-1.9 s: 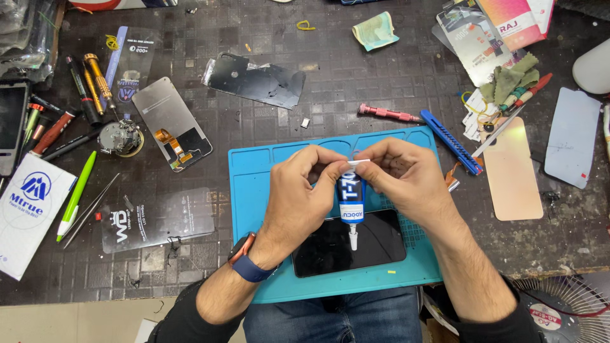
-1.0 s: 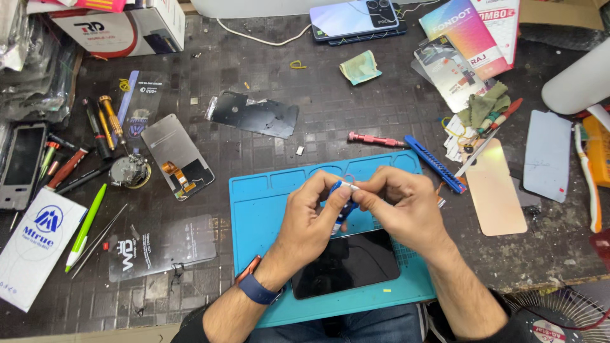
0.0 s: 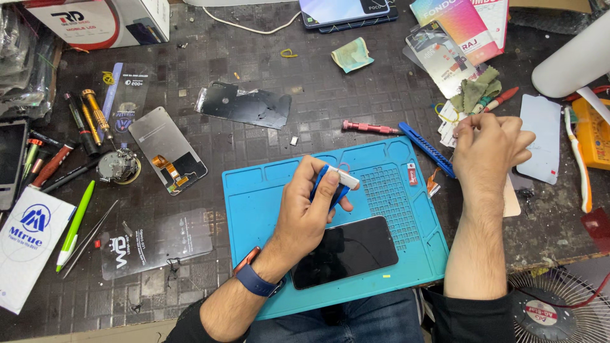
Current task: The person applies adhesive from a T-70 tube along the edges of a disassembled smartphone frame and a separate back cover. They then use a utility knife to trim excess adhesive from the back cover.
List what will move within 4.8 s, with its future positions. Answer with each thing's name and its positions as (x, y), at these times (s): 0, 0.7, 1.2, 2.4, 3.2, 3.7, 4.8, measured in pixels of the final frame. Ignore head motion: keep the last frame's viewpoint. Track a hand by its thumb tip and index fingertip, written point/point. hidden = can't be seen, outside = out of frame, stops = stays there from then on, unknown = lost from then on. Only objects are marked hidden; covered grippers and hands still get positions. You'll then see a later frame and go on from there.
blue and white T-70 adhesive tube: (333, 188) (336, 186) (332, 190) (329, 184) (328, 190) (301, 183) (322, 193)
yellow rubber band: (436, 143) (381, 161) (346, 175) (340, 169) (334, 177) hidden (351, 177)
left hand: (335, 174)/(338, 181) (339, 175)/(349, 169) (345, 182)/(345, 153) (333, 171)/(326, 165) (339, 180)/(343, 180) (286, 151)/(298, 164) (331, 174)/(335, 184)
right hand: (462, 128)/(465, 128) (394, 146)/(384, 165) (356, 183)/(337, 169) (352, 177)/(350, 174) (347, 182)/(344, 177) (530, 139)/(502, 159) (368, 178)/(371, 181)

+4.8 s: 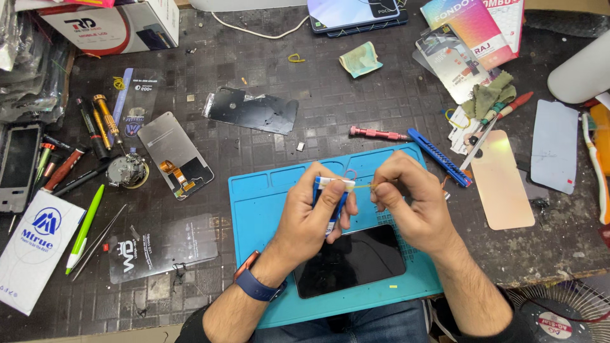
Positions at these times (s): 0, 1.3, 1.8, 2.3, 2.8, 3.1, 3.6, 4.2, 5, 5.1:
blue and white T-70 adhesive tube: (330, 201) (303, 191) (329, 198) (346, 211) (348, 232) (351, 212) (336, 207) (337, 203) (332, 201) (328, 199)
yellow rubber band: (360, 186) (422, 119) stops
red rubber band: (351, 173) (351, 173) (353, 177) (358, 186) (366, 190) (373, 173) (370, 191) (359, 185) (395, 178) (384, 173)
left hand: (339, 182)/(343, 192) (296, 161)/(307, 171) (329, 173)/(330, 171) (352, 193)/(358, 193) (358, 210)/(370, 212) (359, 202)/(351, 201) (340, 184)/(340, 184) (338, 182)/(340, 186) (328, 181)/(329, 180) (328, 182)/(325, 180)
right hand: (377, 186)/(381, 189) (374, 177)/(372, 156) (357, 181)/(360, 174) (367, 186)/(365, 186) (377, 173)/(373, 179) (423, 163)/(407, 172) (398, 188)/(409, 204) (372, 184)/(379, 195) (512, 150)/(492, 190) (498, 146)/(485, 166)

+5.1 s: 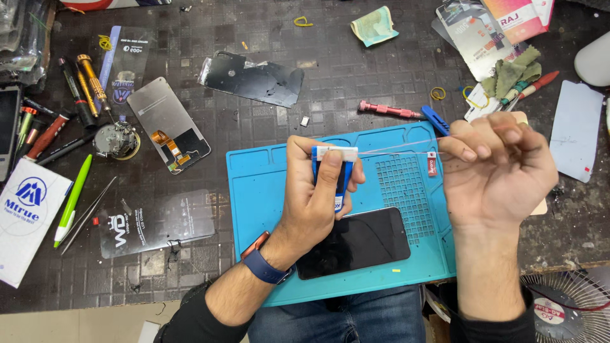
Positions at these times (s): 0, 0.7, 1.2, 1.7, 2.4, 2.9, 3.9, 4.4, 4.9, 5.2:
blue and white T-70 adhesive tube: (334, 177) (340, 180) (339, 174) (338, 177) (343, 178) (341, 182) (381, 200) (356, 183) (332, 168) (336, 170)
red rubber band: (398, 150) (364, 150) (351, 164) (351, 162) (354, 156) (353, 173) hidden hidden (339, 156) (343, 159)
left hand: (335, 158)/(331, 156) (358, 174)/(338, 165) (351, 172)/(338, 151) (355, 175)/(351, 153) (349, 163)/(348, 145) (362, 177)/(364, 168) (375, 198)/(383, 189) (360, 189)/(351, 181) (353, 161)/(355, 169) (356, 163)/(358, 176)
right hand: (526, 126)/(510, 147) (418, 140)/(376, 119) (363, 186)/(350, 171) (370, 177)/(358, 166) (367, 163)/(371, 158) (370, 173)/(372, 165) (413, 172)/(390, 176) (375, 202)/(363, 170) (369, 187)/(369, 159) (362, 179)/(368, 164)

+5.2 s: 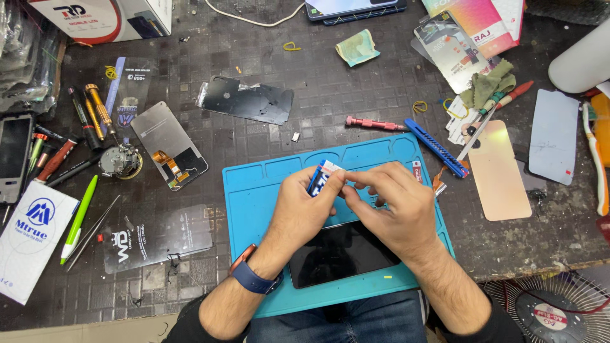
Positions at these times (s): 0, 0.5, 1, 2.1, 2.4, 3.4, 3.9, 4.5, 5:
blue and white T-70 adhesive tube: (323, 181) (324, 182) (331, 187) (329, 191) (329, 188) (343, 208) (336, 190) (332, 201) (337, 195)
red rubber band: (330, 171) (331, 170) (338, 174) (336, 174) (336, 169) (345, 182) (342, 181) (342, 182) (344, 175)
left hand: (342, 174)/(345, 186) (341, 171)/(344, 186) (325, 162)/(341, 183) (321, 168)/(332, 179) (320, 165)/(343, 163) (344, 198)/(345, 165) (341, 182)/(352, 191) (329, 174)/(350, 192) (333, 173)/(353, 170)
right hand: (347, 188)/(352, 174) (346, 181)/(351, 177) (350, 180)/(354, 177) (352, 182)/(355, 178) (350, 177)/(354, 172) (354, 188)/(356, 182) (350, 186)/(355, 181) (355, 190)/(360, 185) (362, 179)/(367, 176)

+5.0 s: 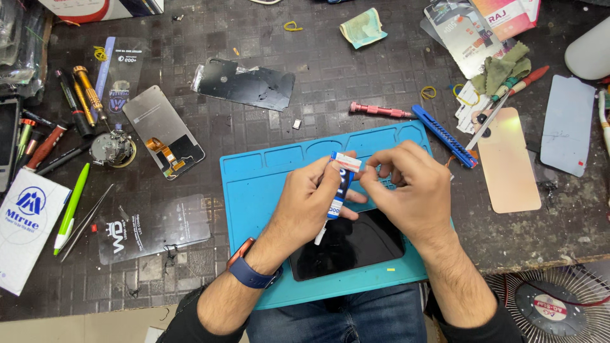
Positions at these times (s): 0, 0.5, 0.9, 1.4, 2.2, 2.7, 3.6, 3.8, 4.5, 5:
blue and white T-70 adhesive tube: (340, 186) (348, 188) (355, 192) (355, 189) (330, 198) (329, 188) (335, 184) stops
red rubber band: (348, 164) (350, 160) (357, 164) (359, 169) (345, 180) (344, 170) (346, 172) stops
left hand: (336, 163)/(357, 159) (345, 169)/(348, 139) (351, 189)/(351, 147) (359, 198)/(355, 153) (332, 168)/(350, 187) (331, 164)/(352, 175) (337, 164)/(354, 177) (338, 163)/(354, 177) (328, 159)/(354, 178) (330, 160)/(353, 180)
right hand: (366, 169)/(372, 166) (356, 172)/(358, 158) (362, 175)/(363, 166) (364, 177)/(366, 168) (370, 194)/(367, 187) (364, 183)/(368, 178) (382, 161)/(386, 156) (387, 157)/(392, 154) (372, 121)/(375, 115) (363, 140)/(366, 134)

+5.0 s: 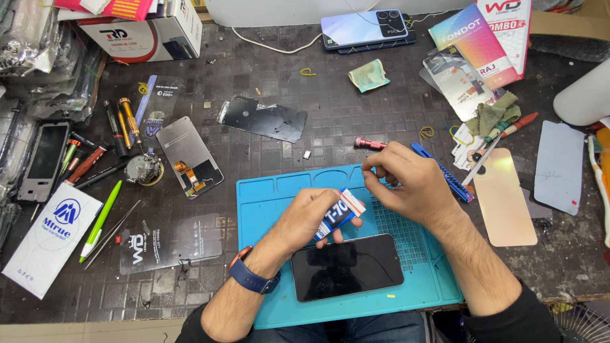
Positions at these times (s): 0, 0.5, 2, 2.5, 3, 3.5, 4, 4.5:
blue and white T-70 adhesive tube: (338, 212) (338, 215) (322, 201) (323, 208) (332, 218) (358, 217) (357, 234) (328, 244)
red rubber band: (352, 203) (353, 206) (336, 188) (335, 195) (346, 206) (353, 231) (362, 259) (308, 276)
left hand: (336, 189)/(356, 209) (339, 192)/(353, 215) (312, 176)/(339, 195) (318, 186)/(336, 209) (328, 191)/(354, 212) (355, 239)/(370, 197) (353, 220)/(364, 208) (362, 256)/(349, 247)
right hand: (366, 174)/(369, 168) (361, 184)/(359, 179) (355, 199)/(352, 180) (352, 207)/(356, 200) (352, 202)/(356, 188) (376, 202)/(386, 205) (384, 251)/(384, 245) (369, 227)/(383, 222)

